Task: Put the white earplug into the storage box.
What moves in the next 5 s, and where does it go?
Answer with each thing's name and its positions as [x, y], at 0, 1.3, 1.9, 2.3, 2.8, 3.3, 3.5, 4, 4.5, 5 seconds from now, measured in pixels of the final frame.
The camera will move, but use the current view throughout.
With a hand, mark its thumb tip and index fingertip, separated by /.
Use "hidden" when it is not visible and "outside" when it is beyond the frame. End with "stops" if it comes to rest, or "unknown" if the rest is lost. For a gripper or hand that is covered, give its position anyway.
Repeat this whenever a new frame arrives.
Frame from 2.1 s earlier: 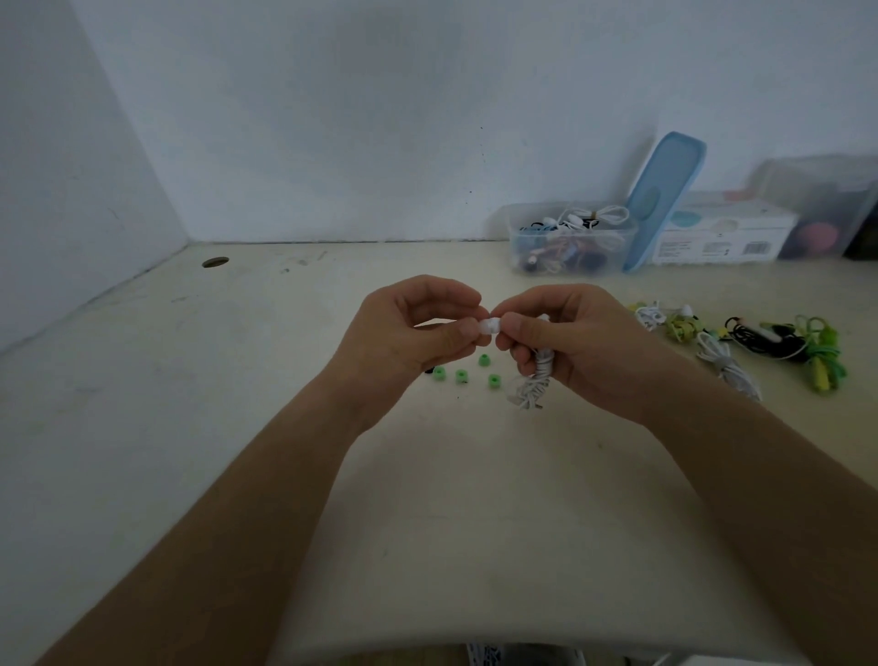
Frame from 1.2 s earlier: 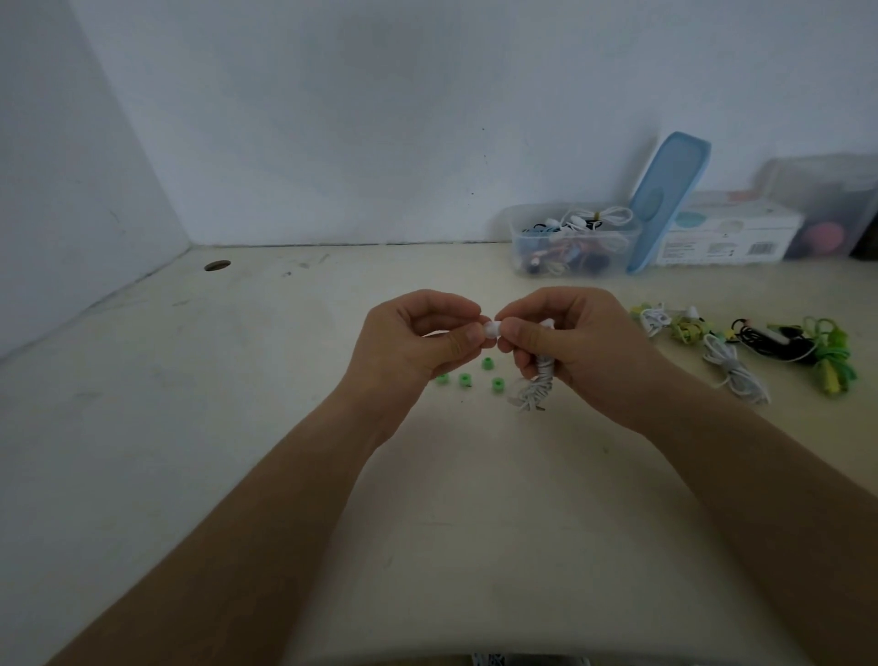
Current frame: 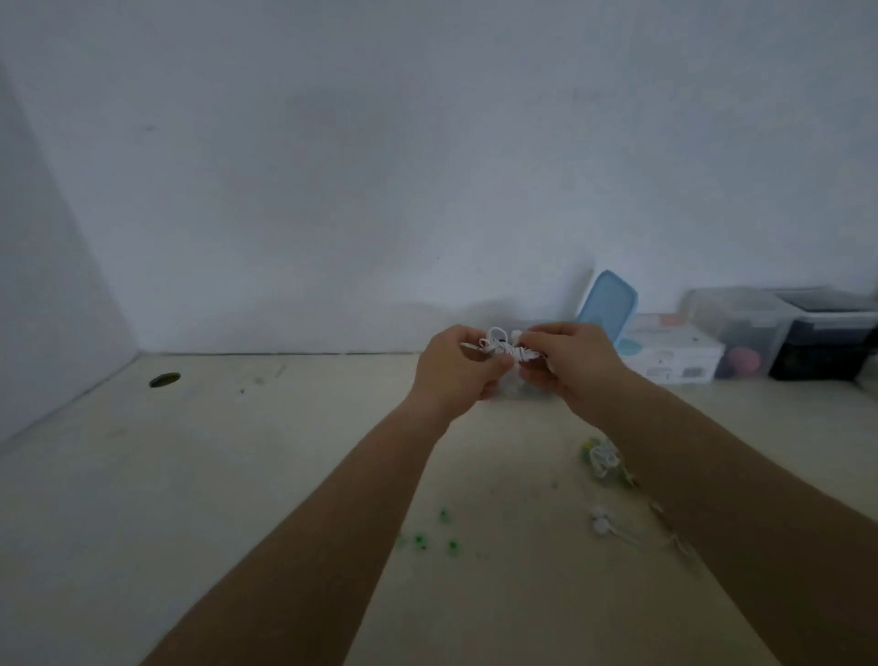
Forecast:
white earphones: [610, 526] [610, 526] [708, 593] [603, 513] [586, 572] [601, 643] [608, 658] [590, 646] [523, 572] [497, 545]
left hand: [510, 360]/[492, 350] [631, 554]/[609, 507] [604, 563]/[615, 561] [563, 574]/[566, 516] [511, 566]/[520, 546] [532, 557]/[541, 545] [534, 564]/[525, 532] [527, 580]/[527, 546] [367, 478]/[373, 471] [377, 465]/[377, 452]
right hand: [519, 340]/[519, 338] [640, 473]/[639, 466] [646, 538]/[656, 522] [572, 474]/[558, 473] [557, 525]/[543, 518] [547, 538]/[535, 533] [524, 547]/[535, 549] [527, 520]/[517, 506] [490, 464]/[479, 457] [471, 464]/[466, 450]

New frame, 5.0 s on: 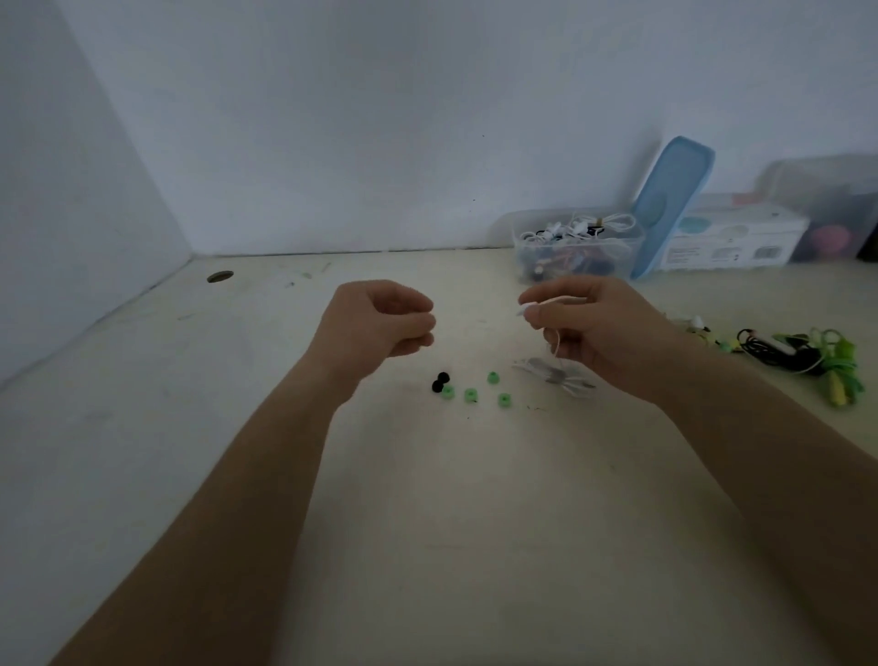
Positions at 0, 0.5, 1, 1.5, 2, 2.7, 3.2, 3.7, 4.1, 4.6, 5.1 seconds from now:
white earphones: [554, 372] [558, 387] [554, 392] [558, 393] [558, 397] [558, 400] [559, 398] [556, 405] [572, 392] [579, 376] [555, 357]
white ear tip: hidden [500, 320] [512, 322] [516, 323] [515, 325] [513, 331] [514, 330] [517, 335] [540, 325] [566, 291] hidden
left hand: [430, 322]/[429, 311] [501, 336]/[499, 300] [512, 339]/[511, 301] [511, 335]/[505, 303] [505, 332]/[505, 306] [503, 338]/[507, 314] [503, 338]/[509, 315] [506, 341]/[513, 321] [515, 341]/[528, 339] [543, 375]/[547, 372] [529, 330]/[534, 336]
right hand: [524, 319]/[519, 307] [532, 323]/[525, 317] [527, 325]/[525, 319] [533, 327]/[527, 319] [531, 334]/[524, 327] [533, 338]/[521, 331] [536, 339]/[523, 330] [534, 344]/[520, 334] [543, 324]/[539, 319] [570, 297]/[558, 291] [583, 296]/[558, 285]

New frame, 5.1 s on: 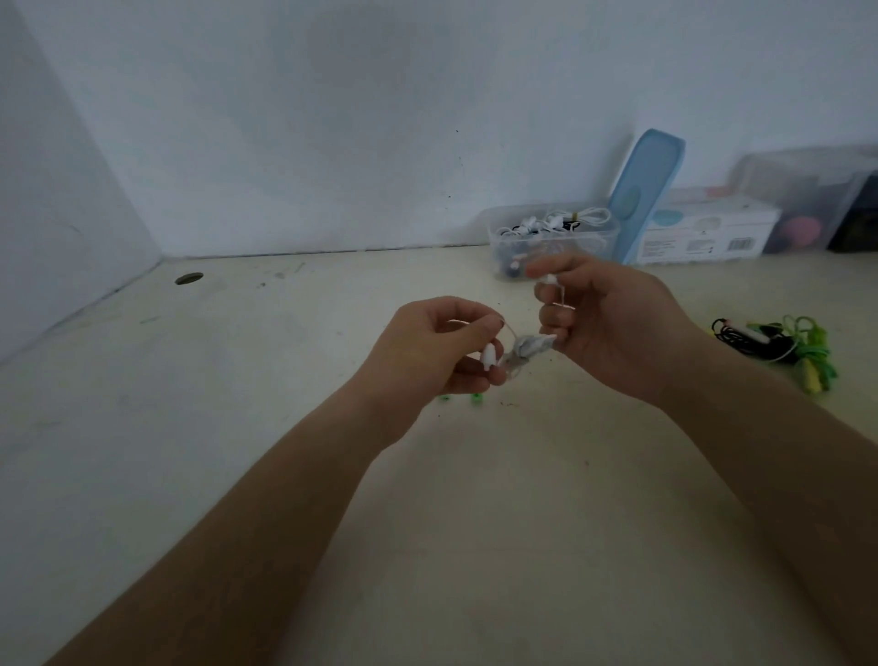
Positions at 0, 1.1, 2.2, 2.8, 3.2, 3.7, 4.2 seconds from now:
white earphones: [525, 349] [548, 406] [535, 392] [546, 401] [537, 402] [528, 405] [530, 407]
left hand: [497, 321]/[503, 328] [527, 407]/[513, 395] [411, 282]/[421, 303] [396, 371]/[400, 367] [463, 334]/[464, 316] [467, 333]/[470, 309] [467, 328]/[470, 311]
right hand: [553, 286]/[527, 275] [523, 287]/[518, 313] [504, 302]/[508, 300] [507, 318]/[497, 312] [504, 312]/[498, 310] [497, 321]/[488, 311] [494, 324]/[486, 317]

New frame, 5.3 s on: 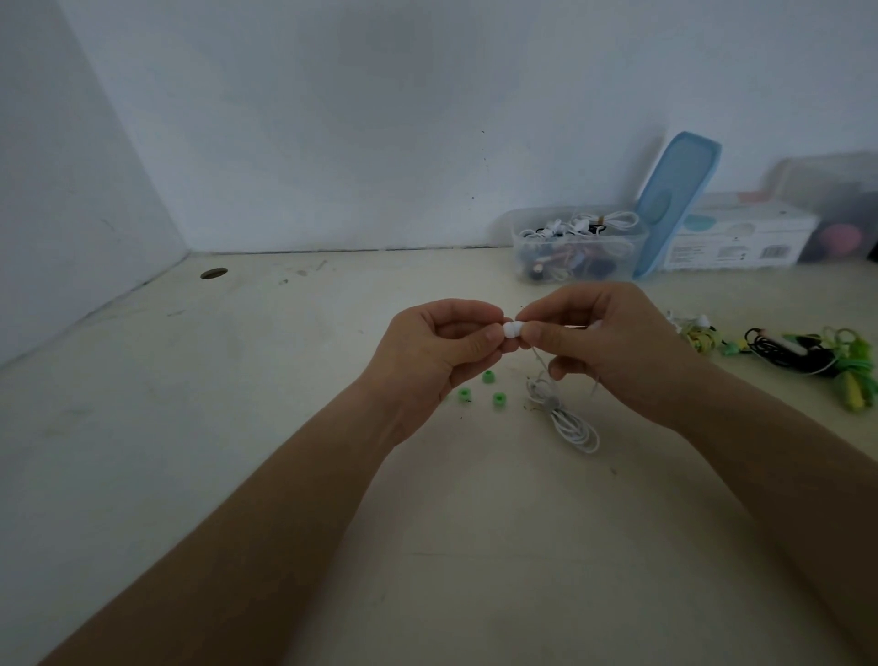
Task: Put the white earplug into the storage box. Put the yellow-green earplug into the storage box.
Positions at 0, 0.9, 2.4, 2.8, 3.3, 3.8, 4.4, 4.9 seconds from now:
white earphones: [562, 413] [550, 381] [582, 169] [569, 212] stops
yellow-green earphones: [700, 336] [700, 336] [700, 336] [700, 336] [700, 336] [713, 342] [749, 247] [689, 255]
small white earphone bundle: hidden hidden [663, 329] [663, 329] [663, 329] [668, 329] [642, 346] [671, 360]
white ear tip: [509, 330] [538, 289] hidden hidden hidden hidden hidden hidden
left hand: [501, 333]/[501, 317] [551, 339]/[550, 328] [575, 172]/[575, 173] [549, 202]/[542, 210] [617, 270]/[627, 267] [656, 338]/[676, 327] [629, 341]/[638, 330] [636, 314]/[648, 283]
right hand: [522, 331]/[514, 324] [554, 295]/[530, 290] [607, 158]/[601, 146] [612, 191]/[588, 189] [706, 227]/[676, 221] [701, 350]/[692, 327] [770, 216]/[750, 235] [694, 230]/[685, 241]

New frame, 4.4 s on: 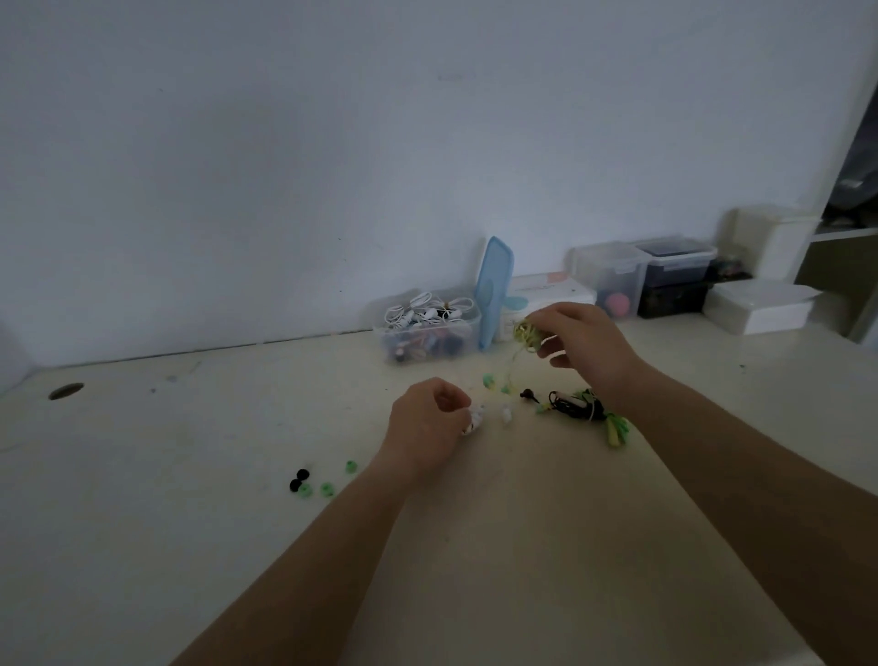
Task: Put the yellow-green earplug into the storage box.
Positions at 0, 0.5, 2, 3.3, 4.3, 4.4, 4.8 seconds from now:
yellow-green earphones: [525, 338] [475, 356] [457, 474] [414, 452] [416, 456] stops
small white earphone bundle: [475, 417] [473, 438] hidden hidden hidden hidden hidden
green ear tip: [351, 466] [351, 466] [351, 466] [367, 411] [373, 422] stops
left hand: [464, 415]/[469, 405] [443, 406]/[452, 379] [370, 433]/[369, 411] [359, 425]/[362, 405] [365, 432]/[366, 411] stops
right hand: [532, 316]/[524, 330] [477, 336]/[470, 346] [428, 424]/[425, 427] [385, 414]/[375, 413] [387, 423]/[379, 419] stops

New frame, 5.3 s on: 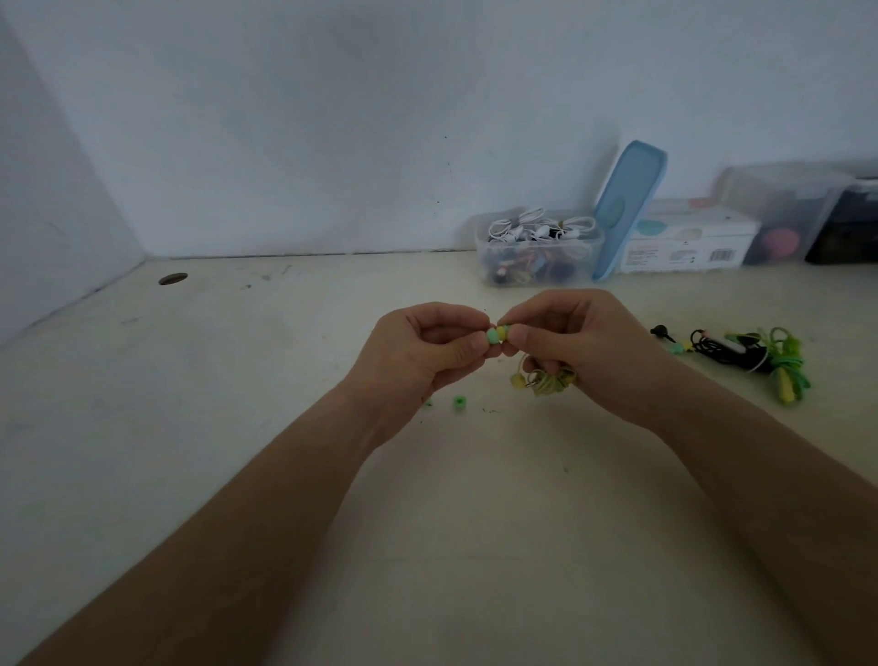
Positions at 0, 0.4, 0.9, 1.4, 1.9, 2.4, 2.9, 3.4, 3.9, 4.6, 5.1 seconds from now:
green ear tip: [492, 335] [496, 332] [515, 294] [537, 303] [557, 311] [550, 319] [537, 318] stops
green ear tip: [428, 401] [428, 401] [428, 401] [428, 401] [428, 401] [445, 376] [464, 348] [486, 317] [490, 333] stops
left hand: [487, 344]/[489, 323] [487, 341]/[488, 322] [524, 367]/[517, 347] [510, 356]/[507, 337] [462, 347]/[472, 344] [432, 402]/[445, 391] [475, 329]/[477, 320] [482, 328]/[479, 311] [488, 348]/[488, 320] [486, 342]/[482, 311] [488, 342]/[485, 312]
right hand: [510, 335]/[500, 330] [512, 334]/[498, 328] [529, 301]/[515, 298] [521, 334]/[512, 319] [510, 329]/[505, 322] [507, 336]/[497, 332] [507, 336]/[497, 328] [505, 332]/[501, 327] [509, 327]/[503, 323] stops

